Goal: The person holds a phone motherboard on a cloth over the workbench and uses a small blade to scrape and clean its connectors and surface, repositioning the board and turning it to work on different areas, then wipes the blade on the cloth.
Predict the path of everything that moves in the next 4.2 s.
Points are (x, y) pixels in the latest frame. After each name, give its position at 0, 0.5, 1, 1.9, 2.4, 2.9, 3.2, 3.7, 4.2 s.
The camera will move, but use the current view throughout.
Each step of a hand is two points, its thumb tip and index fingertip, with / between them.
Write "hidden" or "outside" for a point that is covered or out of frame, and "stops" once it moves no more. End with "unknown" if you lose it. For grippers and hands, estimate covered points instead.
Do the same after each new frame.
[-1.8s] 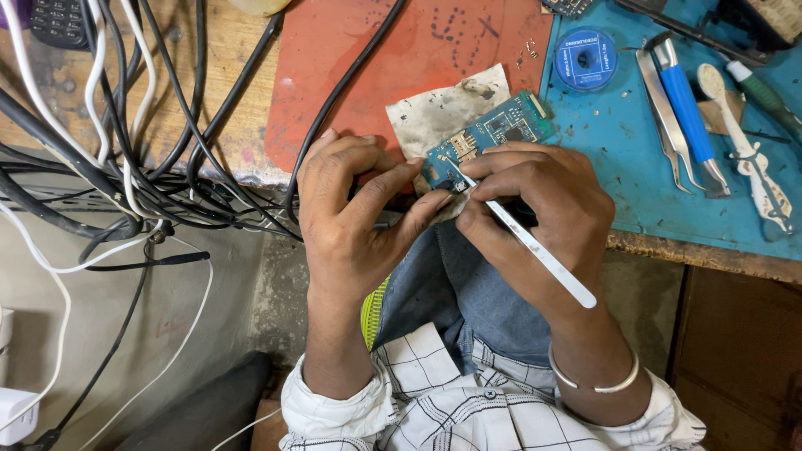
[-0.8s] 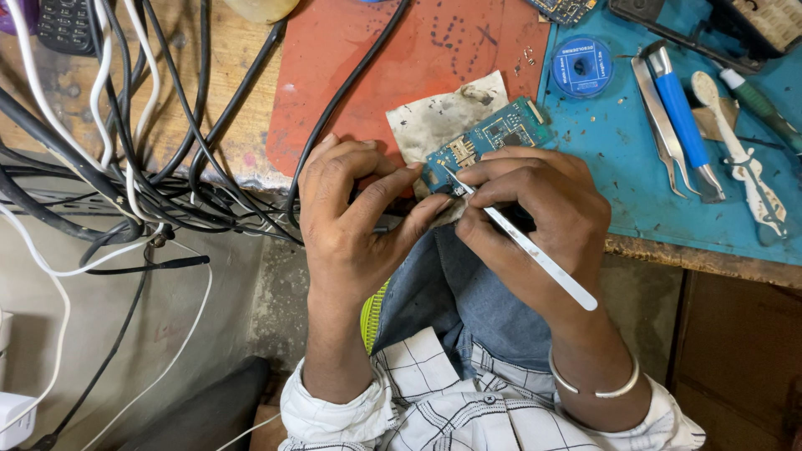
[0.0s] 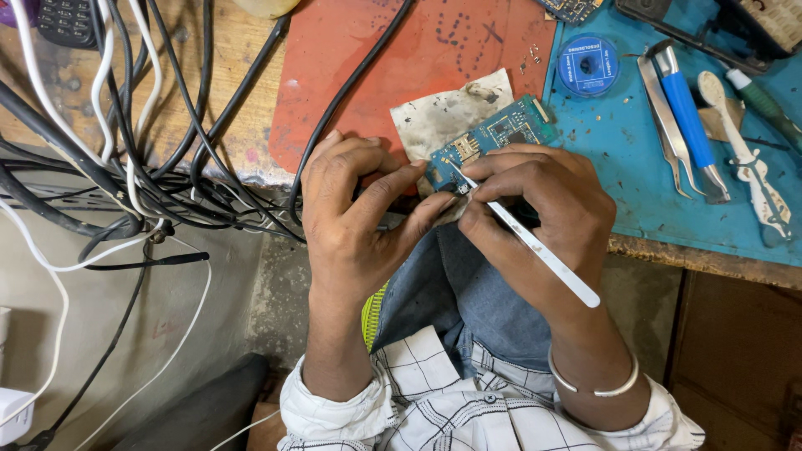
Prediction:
metal scalpel: (525, 236) (525, 236) (526, 238) (531, 237) (544, 244) (524, 271) (528, 268) (527, 264) (536, 249)
left hand: (448, 205)/(414, 168) (447, 205)/(413, 168) (450, 205)/(415, 170) (456, 202)/(422, 166) (458, 200)/(424, 166) (439, 212)/(433, 188) (443, 217)/(435, 192) (441, 215)/(433, 190) (434, 209)/(423, 190)
right hand: (465, 204)/(489, 196) (465, 203)/(489, 197) (466, 205)/(490, 198) (473, 198)/(495, 194) (480, 205)/(505, 197) (462, 235)/(481, 233) (462, 237)/(486, 234) (461, 232)/(483, 227) (493, 232)/(517, 224)

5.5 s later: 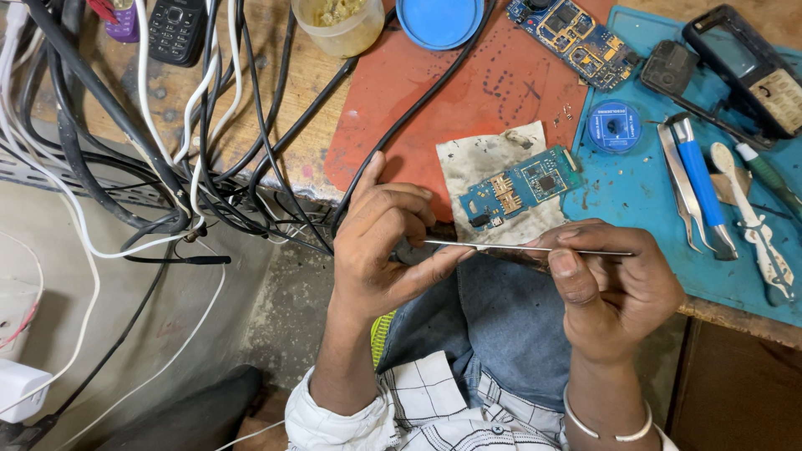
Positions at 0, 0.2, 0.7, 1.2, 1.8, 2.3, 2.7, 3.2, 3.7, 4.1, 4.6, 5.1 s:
metal scalpel: (529, 248) (529, 248) (525, 250) (519, 253) (519, 253) (519, 254) (516, 248) (499, 233) (500, 243) (490, 243) (488, 238) (487, 230)
left hand: (469, 253)/(415, 247) (468, 252)/(414, 247) (467, 250)/(413, 249) (469, 260)/(404, 258) (469, 260)/(400, 262) (469, 259)/(403, 260) (469, 253)/(411, 252) (463, 244)/(417, 241) (466, 251)/(412, 247) (461, 248)/(408, 244) (415, 220)/(411, 225) (420, 220)/(414, 221)
right hand: (564, 257)/(575, 247) (561, 257)/(575, 247) (555, 256)/(568, 246) (550, 254)/(566, 241) (549, 255)/(567, 238) (549, 256)/(565, 242) (547, 252)/(567, 233) (537, 236)/(560, 220) (531, 244)/(554, 231) (524, 245)/(547, 234) (524, 246)/(545, 233) (527, 238)/(547, 228)

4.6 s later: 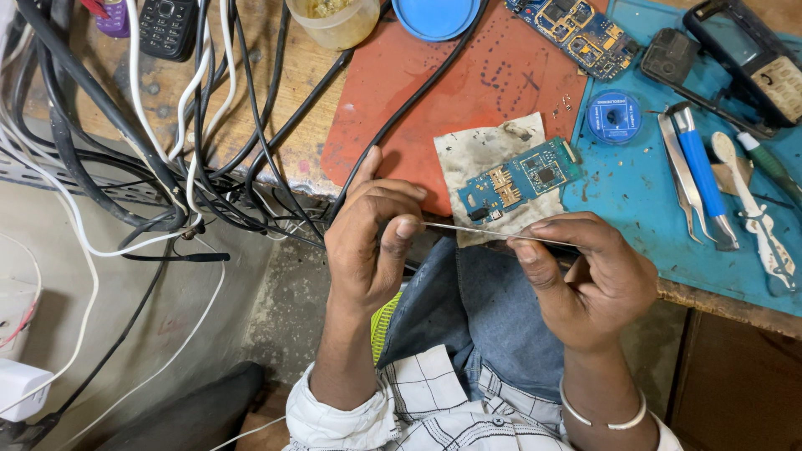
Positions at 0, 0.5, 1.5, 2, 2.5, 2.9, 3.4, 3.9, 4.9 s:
metal scalpel: (486, 232) (486, 223) (473, 233) (471, 225) (466, 222) (464, 228) (453, 233) (459, 227) (555, 277)
left hand: (413, 215)/(410, 220) (418, 215)/(412, 216) (410, 220)/(400, 234) (441, 226)/(408, 229) (403, 218)/(394, 217) (403, 223)/(395, 222) (383, 221)/(383, 226) (406, 221)/(394, 223) (470, 268)/(450, 246)
right hand: (523, 239)/(544, 225) (526, 232)/(546, 221) (511, 239)/(540, 224) (514, 229)/(541, 223) (517, 225)/(534, 203) (514, 226)/(532, 214) (492, 248)/(515, 225) (505, 225)/(530, 216) (517, 284)/(530, 260)

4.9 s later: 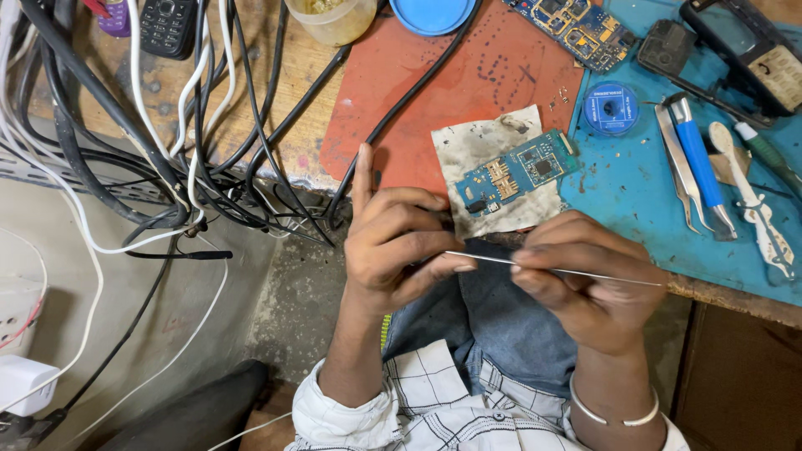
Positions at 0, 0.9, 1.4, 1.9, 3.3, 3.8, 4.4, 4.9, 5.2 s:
metal scalpel: (554, 269) (661, 210) (596, 174) hidden (580, 153) (615, 190) (686, 266) (588, 267) (579, 269)
left hand: (470, 262)/(450, 241) (449, 225)/(436, 222) (443, 232)/(430, 221) (589, 355)/(524, 127) outside outside (498, 227)/(466, 176) (491, 227)/(465, 178) (491, 228)/(466, 177)
right hand: (517, 277)/(529, 252) (597, 246)/(578, 235) (597, 188)/(618, 183) (601, 196)/(619, 188) (586, 201)/(626, 176) (611, 196)/(624, 184) (611, 217)/(606, 189) (532, 223)/(552, 206) (526, 226)/(545, 199)

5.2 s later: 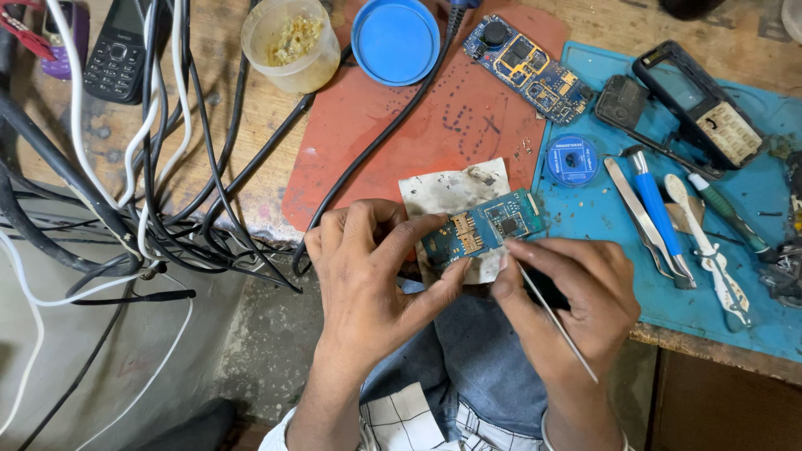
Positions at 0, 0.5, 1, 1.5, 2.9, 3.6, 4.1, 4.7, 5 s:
metal scalpel: (550, 312) (528, 303) (548, 297) (543, 295) (553, 321) (582, 299) (533, 311) (586, 288) (586, 309)
teal phone motherboard: (482, 228) (479, 227) (480, 228) (481, 226) (498, 237) stops
left hand: (462, 270)/(436, 219) (461, 270)/(437, 219) (462, 269)/(436, 219) (462, 269)/(437, 218) (452, 262)/(456, 248) (452, 261)/(456, 249) (458, 261)/(458, 237) stops
right hand: (497, 267)/(515, 242) (488, 257)/(501, 229) (500, 255)/(512, 225) (499, 251)/(512, 229) (522, 268)/(542, 250) (536, 262)/(553, 247) (511, 271)/(530, 253) (551, 249)/(565, 234) (543, 255)/(557, 241)

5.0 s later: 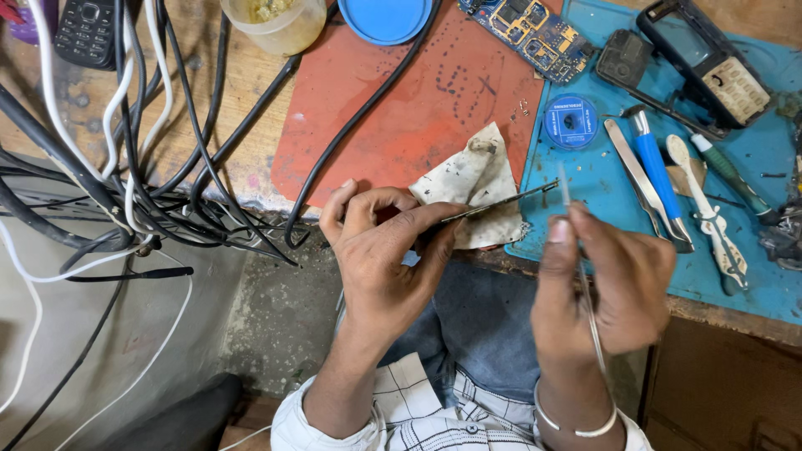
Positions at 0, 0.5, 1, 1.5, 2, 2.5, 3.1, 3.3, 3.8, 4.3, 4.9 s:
metal scalpel: (583, 276) (569, 269) (589, 263) (533, 282) (510, 306) (574, 271) (503, 304) (542, 278) (495, 301) (586, 284) (480, 319)
right hand: (540, 222)/(554, 208) (545, 236)/(561, 218) (561, 226)/(577, 224) (515, 247)/(535, 237) (490, 273)/(502, 260) (523, 244)/(540, 235) (489, 273)/(504, 260) (512, 251)/(527, 241) (487, 265)/(505, 253) (531, 245)/(552, 233) (476, 281)/(490, 265)

